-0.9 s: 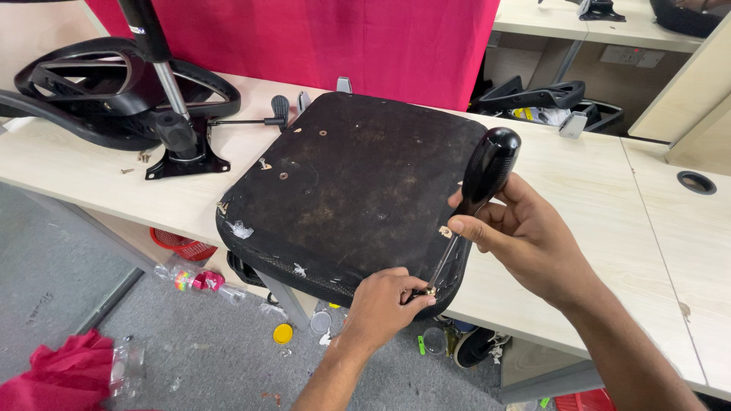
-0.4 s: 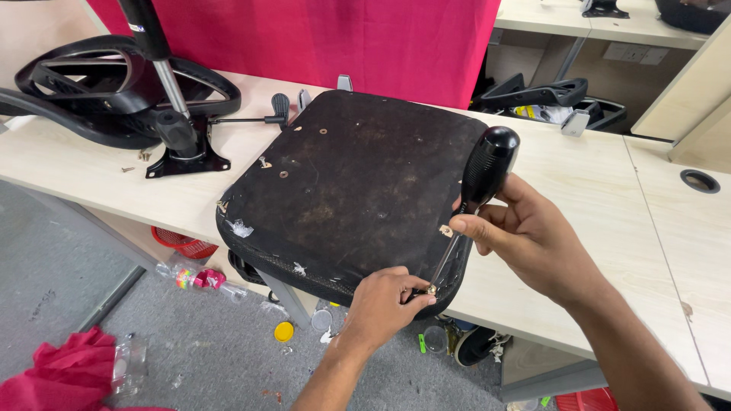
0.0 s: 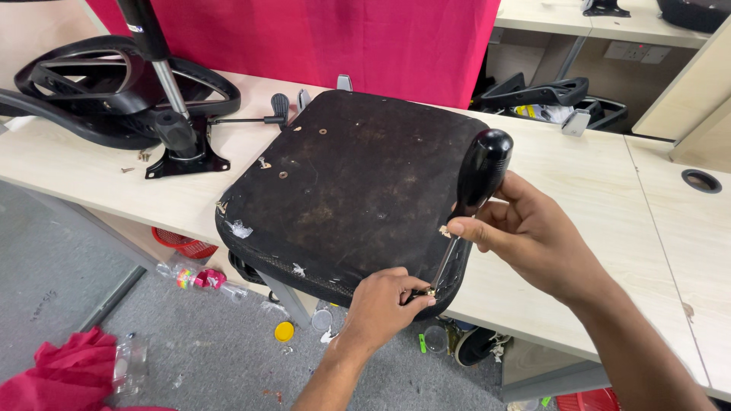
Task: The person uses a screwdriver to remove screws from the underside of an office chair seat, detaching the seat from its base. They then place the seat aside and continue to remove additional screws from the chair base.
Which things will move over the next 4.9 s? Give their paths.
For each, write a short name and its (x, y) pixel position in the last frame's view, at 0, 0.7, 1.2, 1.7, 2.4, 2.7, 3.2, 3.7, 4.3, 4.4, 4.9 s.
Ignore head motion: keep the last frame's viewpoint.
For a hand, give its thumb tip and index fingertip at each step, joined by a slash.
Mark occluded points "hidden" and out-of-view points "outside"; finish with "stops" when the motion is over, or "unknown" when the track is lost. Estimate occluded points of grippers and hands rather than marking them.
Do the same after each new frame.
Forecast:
black-handled screwdriver: (469, 198) (481, 187) (491, 216) (469, 233) (469, 209) (470, 216) (463, 218) (485, 112) (486, 116) stops
small brass screw: hidden hidden (422, 233) (429, 237) hidden hidden hidden (447, 223) (449, 211) stops
left hand: (433, 305)/(428, 292) (426, 314)/(424, 290) (419, 233)/(434, 226) (436, 224)/(450, 229) (433, 213)/(438, 219) (438, 231)/(428, 235) (448, 235)/(430, 242) (447, 231)/(443, 227) stops
right hand: (459, 226)/(456, 201) (479, 205)/(467, 191) (462, 215)/(463, 222) (443, 241)/(450, 235) (454, 221)/(466, 231) (458, 229)/(472, 237) (447, 232)/(462, 235) (483, 120)/(468, 119) (479, 122)/(466, 118) stops

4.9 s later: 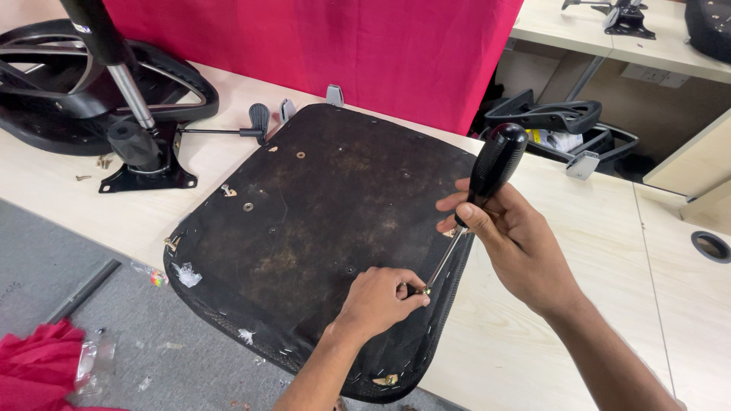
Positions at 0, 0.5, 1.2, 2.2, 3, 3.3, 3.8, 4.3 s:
black-handled screwdriver: (477, 195) (473, 197) (460, 207) (466, 210) (484, 215) (474, 214) (469, 207) (472, 212)
right hand: (467, 206)/(456, 187) (475, 207)/(455, 188) (461, 227)/(446, 212) (460, 234)/(453, 211) (477, 236)/(461, 207) (456, 243)/(457, 218) (463, 231)/(448, 199) (469, 239)/(463, 212)

